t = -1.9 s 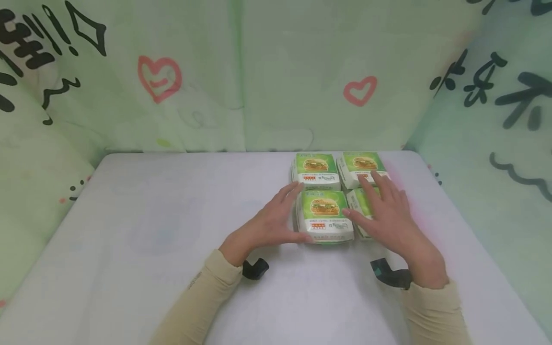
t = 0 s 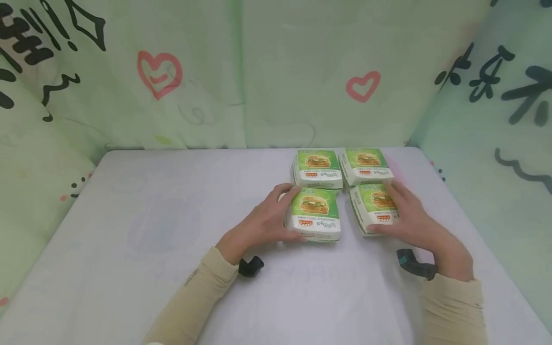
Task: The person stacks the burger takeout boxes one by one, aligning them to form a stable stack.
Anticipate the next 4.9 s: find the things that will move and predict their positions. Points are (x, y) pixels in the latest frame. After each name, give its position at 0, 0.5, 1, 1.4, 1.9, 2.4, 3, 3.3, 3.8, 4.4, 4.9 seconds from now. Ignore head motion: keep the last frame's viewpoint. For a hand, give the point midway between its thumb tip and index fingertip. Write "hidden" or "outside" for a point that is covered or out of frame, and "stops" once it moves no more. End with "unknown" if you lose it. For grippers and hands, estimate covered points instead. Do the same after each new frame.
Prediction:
green and white burger box: (315, 214) (305, 216) (285, 214) (281, 212) (278, 211) (277, 211) (270, 210) (268, 211) (268, 211) (266, 211) (262, 213)
green and white burger box: (377, 208) (373, 211) (366, 211) (364, 210) (355, 210) (349, 208) (322, 198) (310, 189) (311, 190) (304, 189) (286, 185)
left hand: (310, 211) (300, 214) (282, 212) (278, 211) (275, 211) (274, 205) (269, 205) (266, 204) (267, 205) (266, 205) (261, 205)
right hand: (379, 203) (376, 207) (373, 210) (377, 212) (368, 207) (362, 204) (339, 197) (328, 190) (328, 190) (323, 192) (305, 187)

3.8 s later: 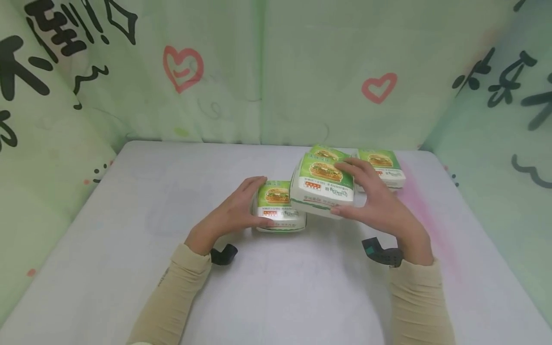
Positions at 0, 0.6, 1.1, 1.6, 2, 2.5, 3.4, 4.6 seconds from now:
green and white burger box: (279, 205) (277, 206) (273, 207) (272, 210) (272, 218) (273, 224) stops
green and white burger box: (323, 185) (316, 185) (299, 179) (291, 184) (281, 186) (277, 189) (274, 190) (272, 191)
left hand: (278, 200) (277, 200) (273, 199) (270, 197) (269, 195) (265, 191) (266, 185) (265, 186)
right hand: (339, 188) (334, 188) (317, 183) (308, 187) (298, 189) (295, 191) (305, 180) (331, 164)

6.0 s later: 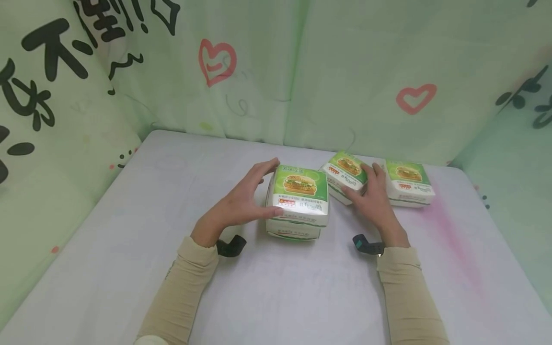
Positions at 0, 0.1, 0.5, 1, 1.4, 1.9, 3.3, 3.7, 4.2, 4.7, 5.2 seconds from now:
green and white burger box: (298, 195) (298, 195) (298, 195) (298, 196) (298, 195) (298, 195) (298, 199) (297, 208) (297, 213) stops
green and white burger box: (346, 176) (346, 177) (345, 177) (344, 170) (345, 165) (347, 157) (321, 162) (309, 170) (304, 174) stops
right hand: (358, 175) (358, 175) (357, 175) (358, 171) (360, 167) (364, 162) (344, 163) (333, 170) (326, 175) stops

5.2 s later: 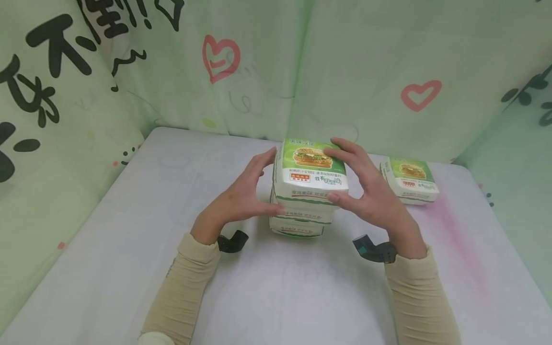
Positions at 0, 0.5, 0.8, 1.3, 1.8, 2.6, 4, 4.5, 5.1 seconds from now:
green and white burger box: (410, 180) (410, 180) (410, 180) (410, 180) (410, 180) (410, 180) (406, 180) (400, 182) (389, 184)
left hand: (290, 178) (293, 168) stops
right hand: (332, 174) (332, 173) (334, 170) (361, 160) (393, 158) (416, 162) (408, 176) (406, 180) (401, 182)

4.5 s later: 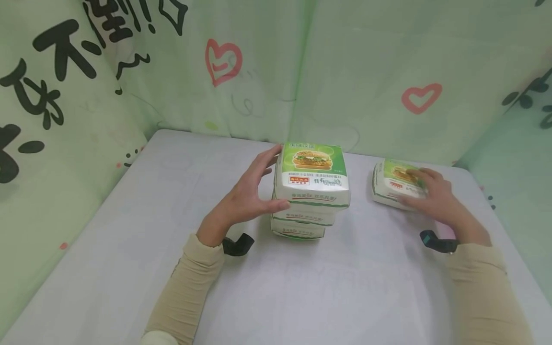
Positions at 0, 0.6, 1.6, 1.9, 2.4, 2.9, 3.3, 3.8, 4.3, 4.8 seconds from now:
green and white burger box: (400, 184) (389, 186) (382, 189) (380, 186) (381, 180) (384, 169) (386, 158) (388, 145) (384, 137) (370, 132)
right hand: (407, 183) (402, 185) (396, 189) (397, 185) (399, 178) (405, 166) (410, 155) (410, 143) (407, 137) (395, 133)

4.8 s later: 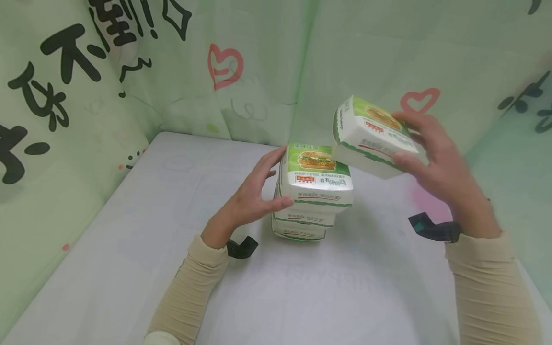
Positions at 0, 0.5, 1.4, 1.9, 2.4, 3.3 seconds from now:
green and white burger box: (317, 177) (315, 179) (315, 193) stops
green and white burger box: (375, 136) (354, 136) (327, 146) stops
right hand: (397, 137) (378, 138) (350, 145) stops

